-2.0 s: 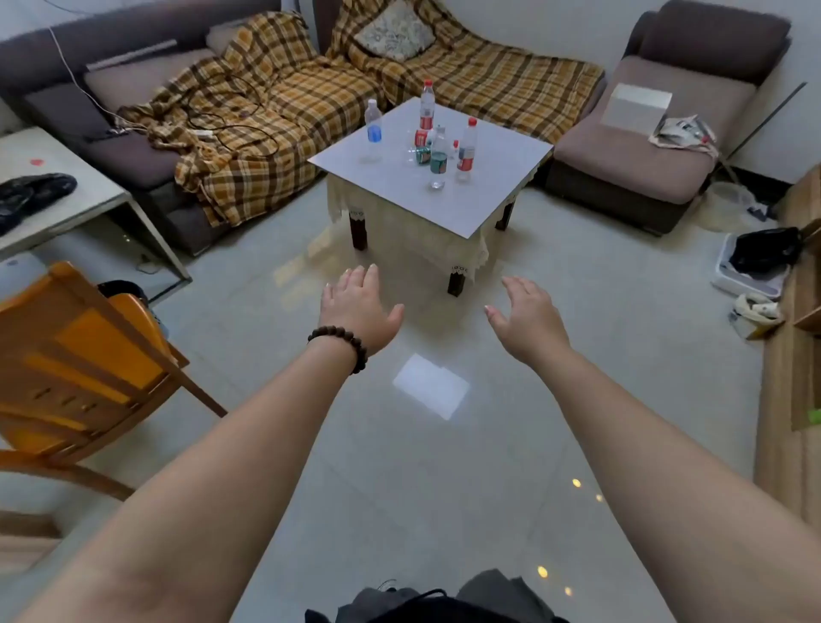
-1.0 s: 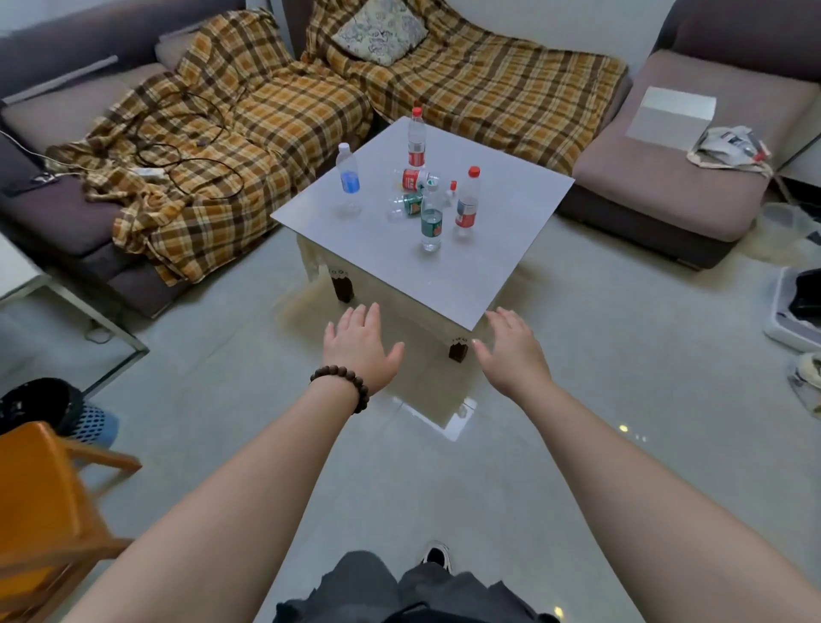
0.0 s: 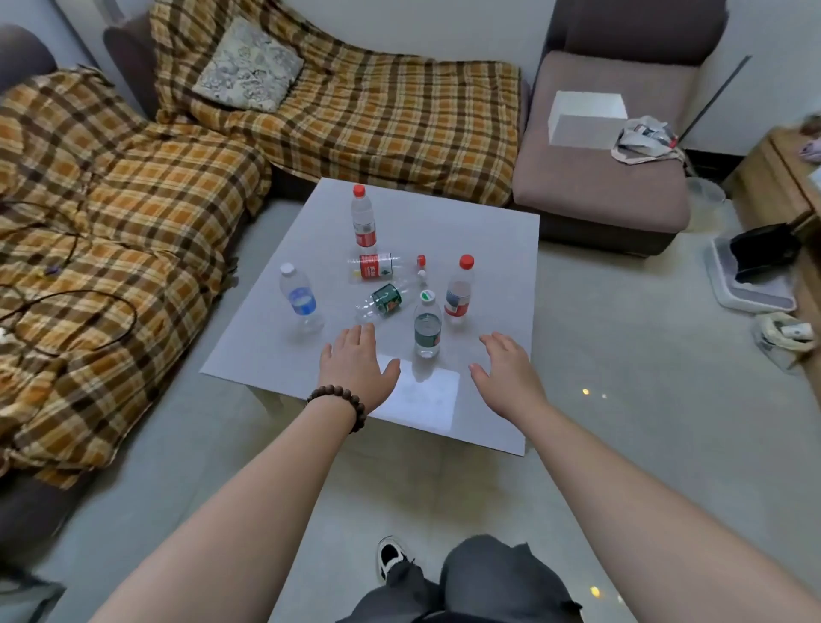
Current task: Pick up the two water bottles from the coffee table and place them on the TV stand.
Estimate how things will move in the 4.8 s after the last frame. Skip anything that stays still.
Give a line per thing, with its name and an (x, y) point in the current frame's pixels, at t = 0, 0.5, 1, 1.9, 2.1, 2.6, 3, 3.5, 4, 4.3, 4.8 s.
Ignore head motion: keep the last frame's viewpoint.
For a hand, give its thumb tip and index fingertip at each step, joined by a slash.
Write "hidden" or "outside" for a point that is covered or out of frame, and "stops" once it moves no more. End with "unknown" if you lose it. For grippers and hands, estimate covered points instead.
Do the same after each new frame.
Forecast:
green-label water bottle: (427, 326) (427, 326) (427, 326) (429, 305) (455, 283) (619, 330) outside outside outside outside outside
red-cap water bottle: (459, 292) (459, 292) (459, 292) (472, 279) (512, 278) (689, 397) outside outside outside outside outside
left hand: (394, 354)/(367, 319) (416, 311)/(394, 282) (438, 299)/(409, 263) (442, 303)/(431, 290) (467, 284)/(455, 266) (636, 342)/(630, 315) outside outside outside outside outside
right hand: (474, 361)/(485, 334) (483, 323)/(493, 305) (477, 306)/(487, 294) (465, 274)/(480, 263) (503, 272)/(522, 265) (679, 387)/(718, 395) outside outside outside outside outside

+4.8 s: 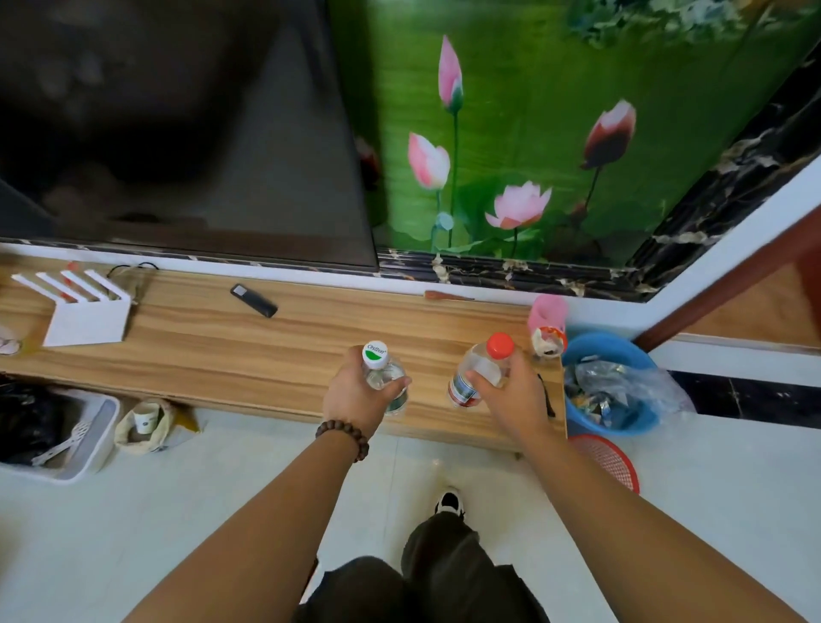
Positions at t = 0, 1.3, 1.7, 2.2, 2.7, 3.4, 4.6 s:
green-label water bottle: (385, 378) (395, 305) (395, 303) (390, 296) (383, 289) (383, 289) hidden
red-cap water bottle: (478, 371) (425, 309) (421, 307) (410, 299) (404, 282) (404, 282) hidden
left hand: (410, 376)/(375, 359) (413, 317)/(380, 293) (407, 324)/(391, 307) (403, 316)/(385, 300) (382, 317)/(361, 305) (311, 328)/(273, 316) outside
right hand: (467, 372)/(488, 352) (421, 320)/(447, 292) (420, 327)/(434, 310) (409, 318)/(425, 299) (420, 323)/(436, 308) (370, 305)/(372, 276) outside

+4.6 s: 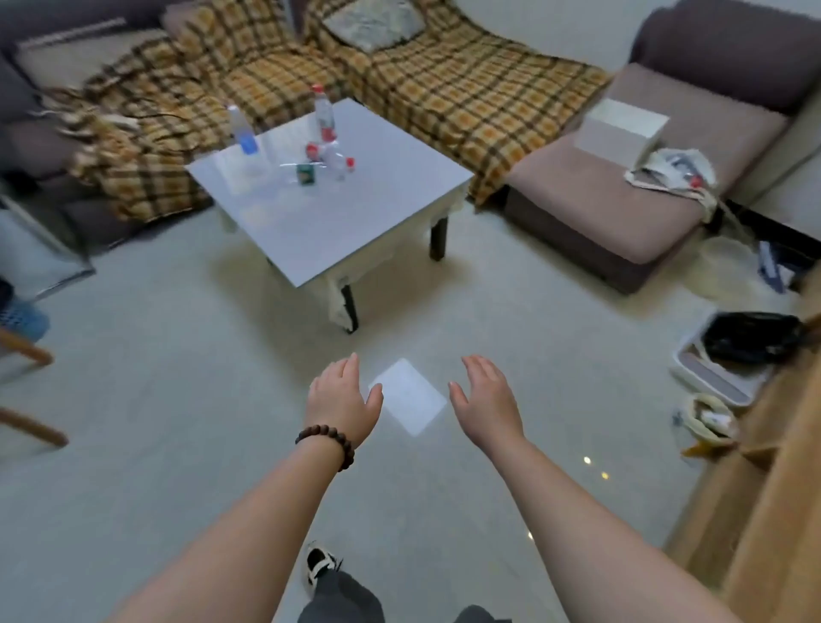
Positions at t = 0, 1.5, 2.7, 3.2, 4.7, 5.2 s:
blue-label water bottle: (242, 135) (242, 135) (242, 135) (270, 128) (272, 143) (269, 222)
green-label water bottle: (309, 172) (309, 172) (309, 172) (309, 171) (245, 174) (211, 272)
left hand: (377, 381)/(352, 352) (199, 145)/(186, 137) (248, 124)/(244, 116) (272, 120)/(272, 111) (253, 134)/(280, 129) (242, 214)/(278, 211)
right hand: (453, 378)/(466, 354) (253, 151)/(263, 147) (281, 140)/(294, 143) (315, 155)/(331, 172) (249, 158)/(259, 175) (216, 252)/(208, 284)

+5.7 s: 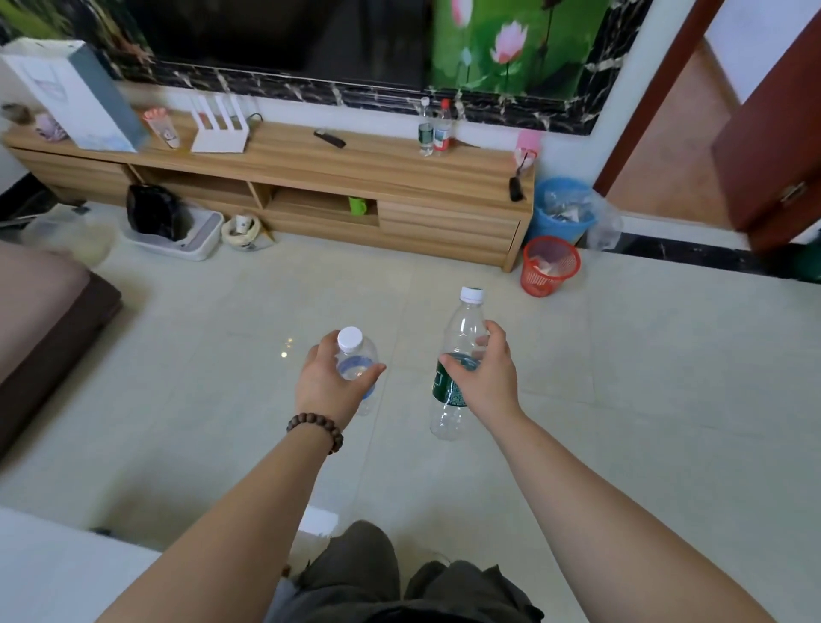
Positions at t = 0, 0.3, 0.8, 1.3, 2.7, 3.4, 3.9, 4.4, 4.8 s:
blue-label water bottle: (357, 367) (375, 282) (394, 141) (448, 92) (465, 132) (464, 138) (461, 132) stops
green-label water bottle: (458, 366) (459, 285) (467, 158) (497, 115) (483, 139) (484, 141) (480, 140) stops
left hand: (380, 362)/(346, 334) (395, 280)/(365, 262) (411, 142)/(390, 137) (461, 99)/(440, 90) (474, 133)/(460, 120) (467, 159)/(452, 152) (462, 151)/(451, 150) stops
right hand: (442, 356)/(483, 321) (446, 276)/(480, 253) (458, 152)/(487, 138) (488, 113)/(513, 103) (475, 143)/(491, 128) (472, 160)/(495, 147) (469, 159)/(483, 151) stops

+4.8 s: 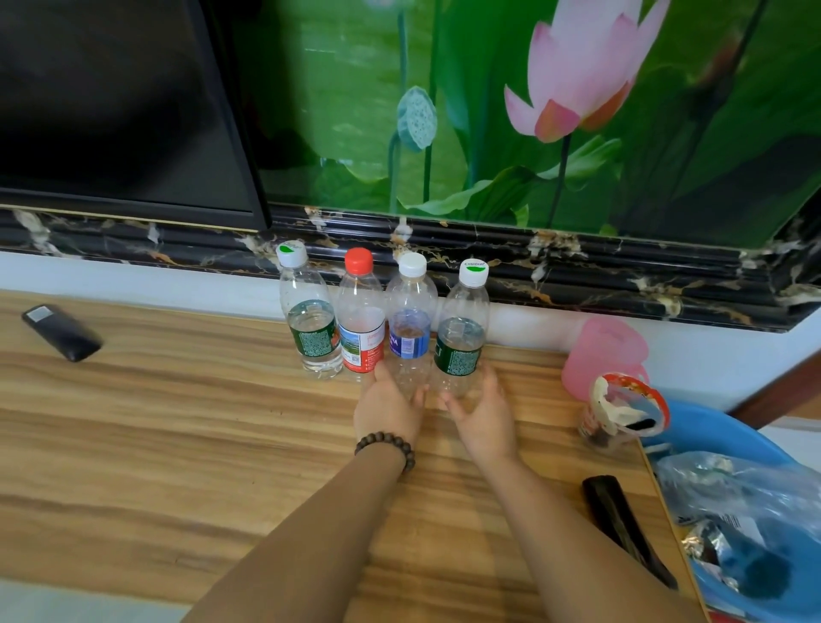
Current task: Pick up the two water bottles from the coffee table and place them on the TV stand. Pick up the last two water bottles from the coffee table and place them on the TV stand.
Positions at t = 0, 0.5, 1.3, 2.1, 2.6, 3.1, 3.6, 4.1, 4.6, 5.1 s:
left hand: (425, 384)/(384, 363) (401, 447)/(354, 401) unknown
right hand: (444, 391)/(482, 358) (446, 433)/(470, 398) unknown

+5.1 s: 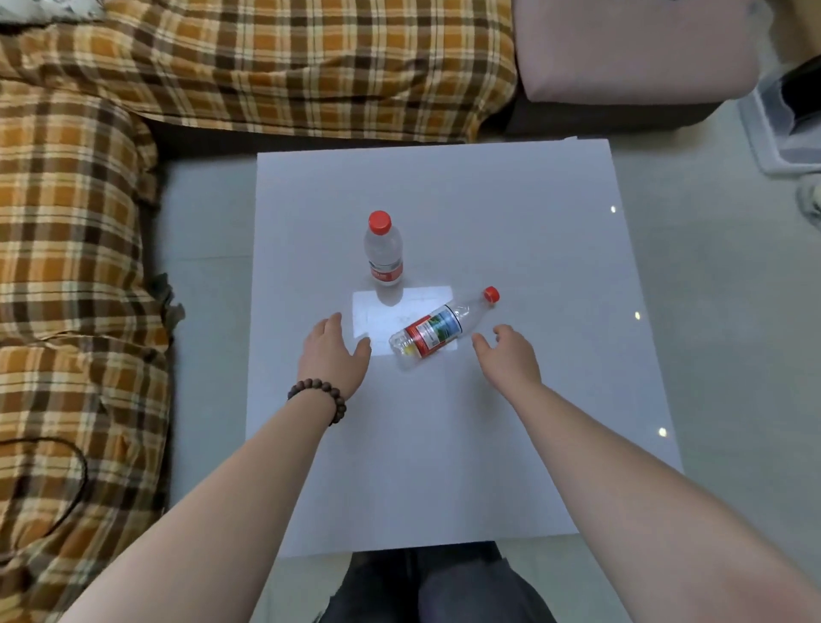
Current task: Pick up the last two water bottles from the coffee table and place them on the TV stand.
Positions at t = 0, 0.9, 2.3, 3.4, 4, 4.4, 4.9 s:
red-cap water bottle: (384, 251) (386, 249) outside outside outside outside outside
red-cap water bottle: (441, 328) (452, 327) outside outside outside outside outside
left hand: (364, 335)/(334, 310) (404, 253)/(377, 231) outside outside outside outside outside
right hand: (475, 332)/(495, 330) (444, 305)/(477, 284) outside outside outside outside outside

